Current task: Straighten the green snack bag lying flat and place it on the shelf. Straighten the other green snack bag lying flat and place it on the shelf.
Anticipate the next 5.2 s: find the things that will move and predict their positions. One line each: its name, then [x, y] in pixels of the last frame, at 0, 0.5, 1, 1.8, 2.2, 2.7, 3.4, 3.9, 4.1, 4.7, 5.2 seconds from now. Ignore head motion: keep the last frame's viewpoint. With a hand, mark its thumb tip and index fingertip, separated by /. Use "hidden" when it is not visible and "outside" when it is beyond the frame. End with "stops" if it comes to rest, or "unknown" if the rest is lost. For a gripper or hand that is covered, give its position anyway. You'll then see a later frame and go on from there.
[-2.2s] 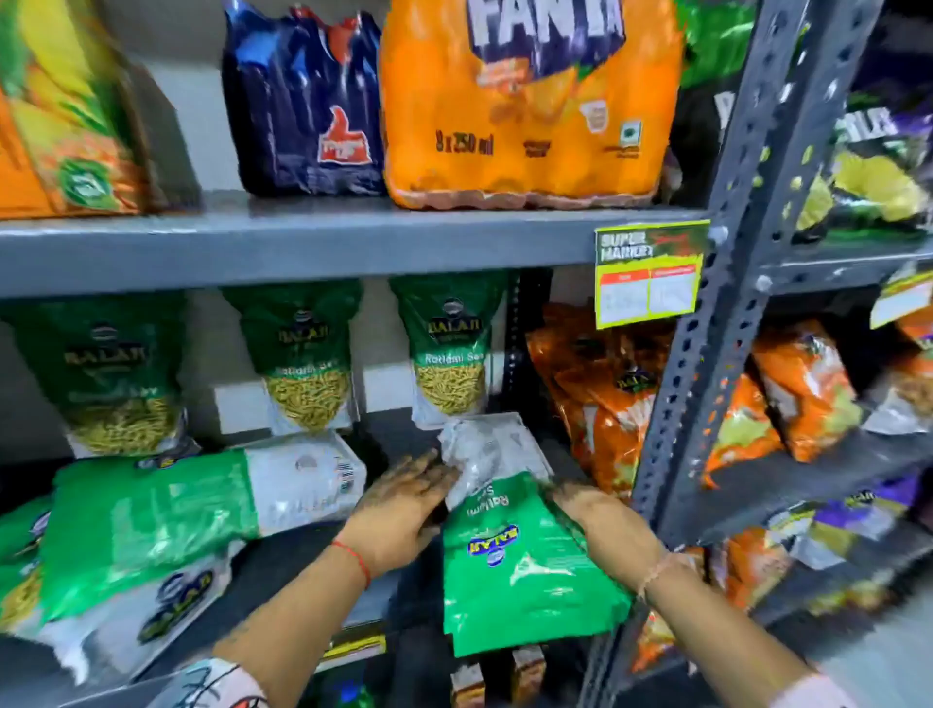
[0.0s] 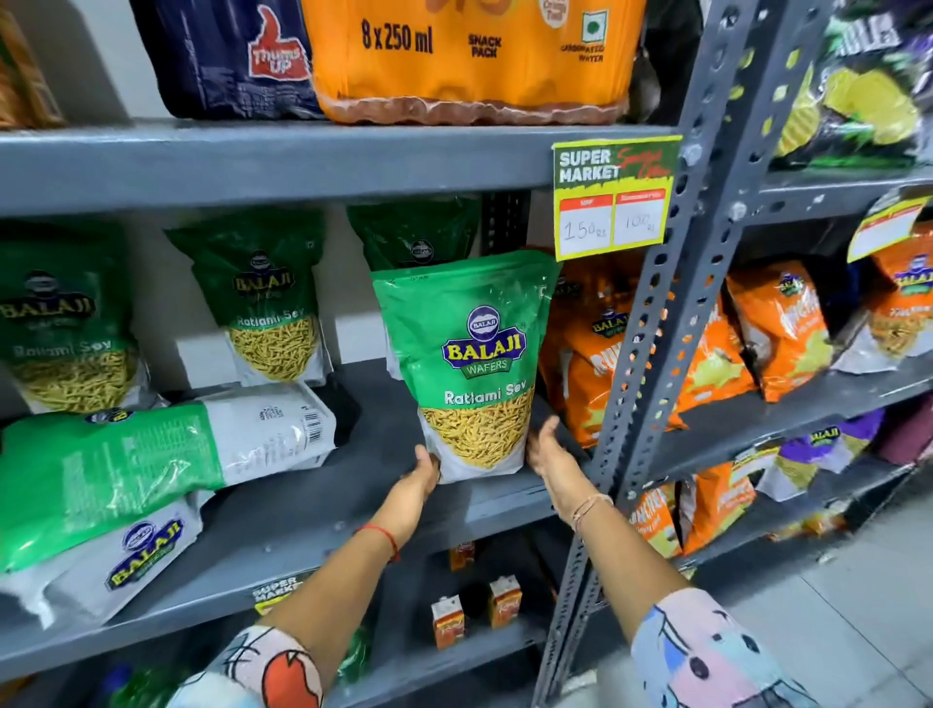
green Balaji Ratlami Sev bag: [474, 368] [479, 377] [492, 383] stops
green Balaji Ratlami Sev bag: [160, 460] [160, 460] [160, 460] [160, 458] [181, 394] [275, 352] [275, 367] [287, 381] [293, 401] [273, 411] [273, 411]
green Balaji Ratlami Sev bag: [80, 569] [80, 569] [80, 569] [80, 569] [80, 569] [80, 569] [80, 569] [80, 569] [80, 569] [80, 569] [99, 513]
left hand: [392, 497]/[437, 472] [401, 499]/[442, 476] [407, 466]/[413, 464] [236, 443]/[267, 425] [213, 413]/[269, 393] [185, 369]/[249, 374] [205, 383]/[240, 390] [250, 421]/[280, 430] [249, 448]/[277, 459] [224, 497]/[230, 480] [34, 531]/[93, 557]
right hand: [538, 465]/[532, 424] [556, 422]/[533, 432] [533, 418]/[549, 409] [186, 370]/[222, 383] [267, 335]/[277, 360] [307, 415]/[343, 384] [297, 446]/[341, 400] [338, 445]/[347, 428] [348, 460]/[353, 445] [354, 475]/[370, 439] [116, 435]/[149, 447]

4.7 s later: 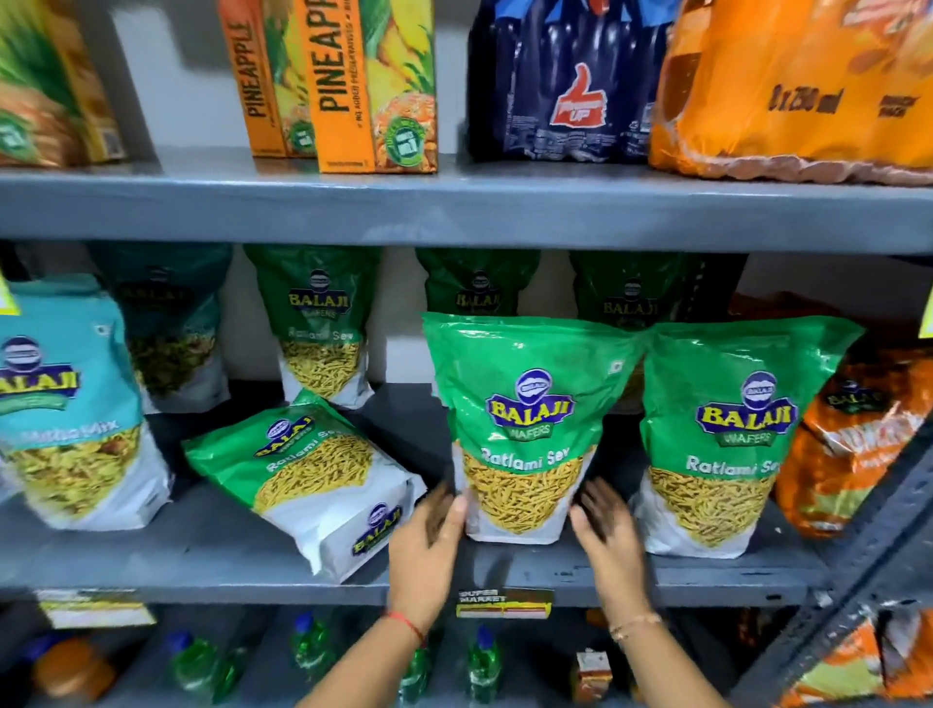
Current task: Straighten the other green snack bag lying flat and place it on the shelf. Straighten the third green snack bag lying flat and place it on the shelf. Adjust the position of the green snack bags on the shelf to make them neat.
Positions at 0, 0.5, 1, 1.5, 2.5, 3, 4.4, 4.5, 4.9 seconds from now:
green Balaji Ratlami Sev bag: [525, 429] [525, 429] [525, 429] [525, 429] [525, 429] [525, 429] [509, 423] [486, 428] [455, 428]
green Balaji Ratlami Sev bag: [309, 479] [307, 476] [320, 409] [345, 414] [280, 429] [248, 427] [242, 433] stops
left hand: [462, 498]/[460, 482] [317, 487]/[338, 519] [329, 495]/[323, 463] [314, 518]/[318, 465] [244, 533]/[243, 476] [191, 435]/[188, 437] [483, 529]/[467, 469] [465, 528]/[448, 476] [413, 476]/[390, 428]
right hand: [567, 506]/[584, 473] [366, 418]/[379, 432] [365, 414]/[372, 432] [353, 503]/[384, 456] [286, 529]/[301, 493] [310, 394]/[304, 392] [523, 518]/[529, 477] [512, 520]/[511, 482] [506, 446]/[518, 419]

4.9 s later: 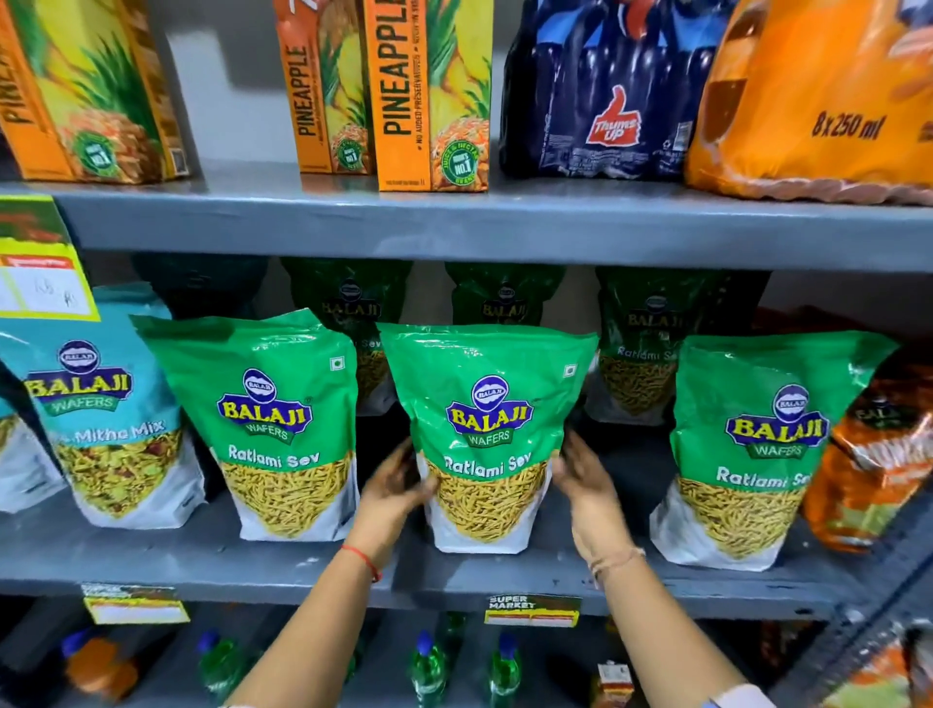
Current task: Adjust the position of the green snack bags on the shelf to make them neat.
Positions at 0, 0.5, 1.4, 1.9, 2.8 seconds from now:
green Balaji Ratlami Sev bag: [758, 450] [758, 450] [758, 450] [714, 452] [707, 449]
left hand: [444, 482]/[419, 434] [413, 423]/[419, 415] [577, 534]/[568, 560] [693, 527]/[662, 484] [621, 401]/[633, 395]
right hand: [537, 454]/[545, 427] [574, 385]/[569, 388] [816, 552]/[798, 526] [757, 497]/[735, 503] [808, 380]/[805, 380]

